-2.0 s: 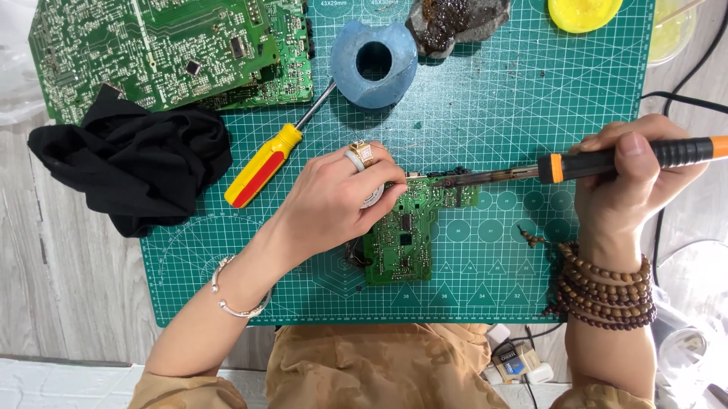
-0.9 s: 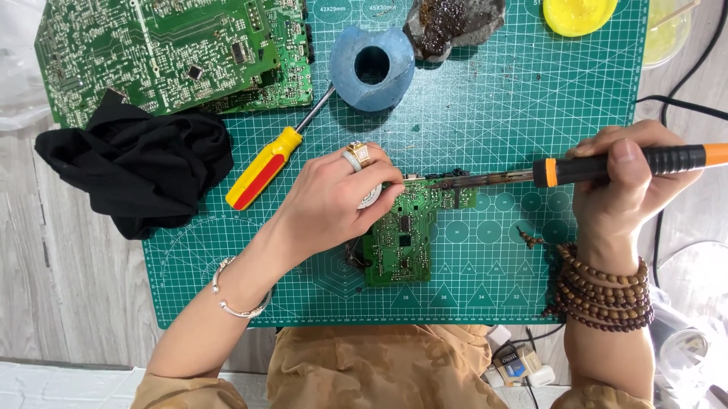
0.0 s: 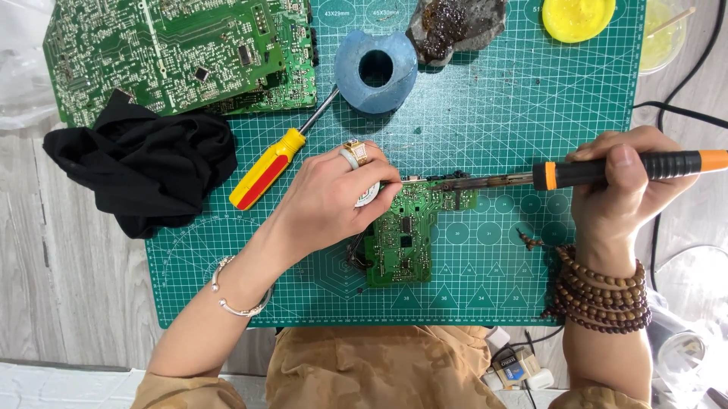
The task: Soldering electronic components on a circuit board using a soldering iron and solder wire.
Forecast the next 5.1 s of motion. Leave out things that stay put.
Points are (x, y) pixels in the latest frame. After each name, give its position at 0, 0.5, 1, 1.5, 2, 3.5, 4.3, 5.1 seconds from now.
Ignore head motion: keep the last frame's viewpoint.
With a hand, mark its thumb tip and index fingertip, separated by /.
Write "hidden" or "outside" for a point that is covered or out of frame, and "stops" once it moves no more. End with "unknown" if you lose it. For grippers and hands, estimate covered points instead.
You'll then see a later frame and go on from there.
black and orange soldering iron: (576, 174) (575, 174) (574, 176) (571, 189) (573, 176) (576, 170) stops
right hand: (624, 147)/(605, 156) (623, 149)/(604, 158) (622, 152)/(604, 160) (622, 167)/(612, 168) (619, 150)/(599, 159) (618, 140)/(615, 147) (621, 140)/(622, 146) (620, 140)/(621, 146)

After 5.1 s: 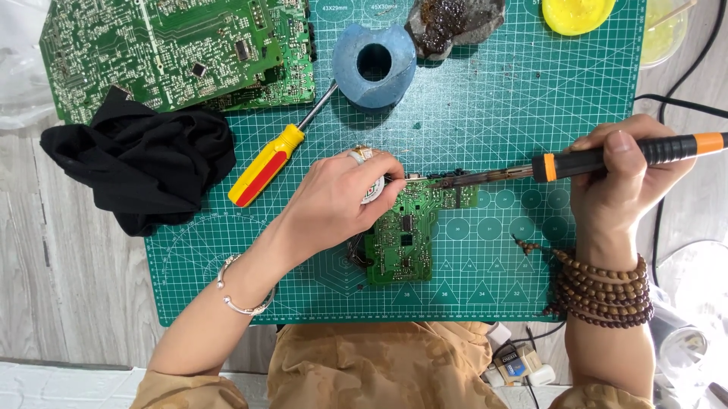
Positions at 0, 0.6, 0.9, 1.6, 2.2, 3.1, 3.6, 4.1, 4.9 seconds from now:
small white spool of solder wire: (371, 187) (370, 192) (369, 196) (372, 198) (303, 229) (298, 241) (287, 240) (276, 238) (309, 220)
left hand: (398, 184)/(396, 179) (398, 188)/(399, 182) (391, 192)/(390, 190) (391, 197)/(393, 182) (330, 233)/(337, 225) (339, 233)/(301, 196) (303, 223)/(301, 216) (304, 222)/(300, 219) (340, 206)/(344, 202)
right hand: (620, 133)/(621, 139) (620, 134)/(615, 140) (619, 133)/(612, 141) (620, 133)/(605, 145) (612, 131)/(602, 142) (611, 132)/(605, 137) (609, 131)/(605, 136) (615, 129)/(610, 136) (619, 143)/(607, 150)

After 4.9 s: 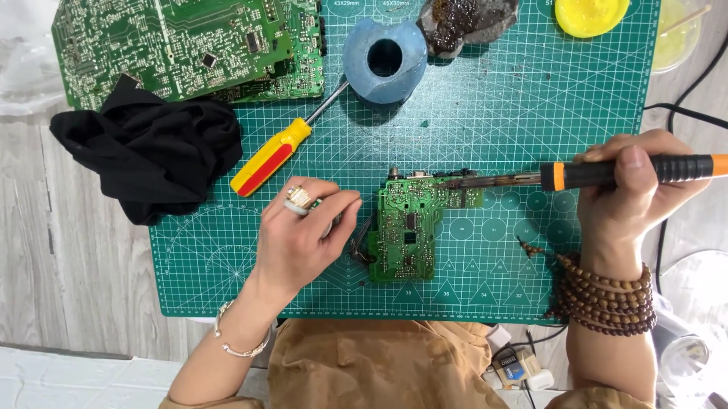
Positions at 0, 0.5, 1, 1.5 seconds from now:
small white spool of solder wire: (318, 215) (343, 196) (353, 191) (358, 190)
left hand: (350, 202)/(355, 198) (373, 187)/(375, 186) (382, 186)/(384, 185) (387, 184)/(390, 183)
right hand: (635, 149)/(622, 156) (636, 150)/(625, 156) (636, 150)/(638, 151) (637, 150)/(644, 148)

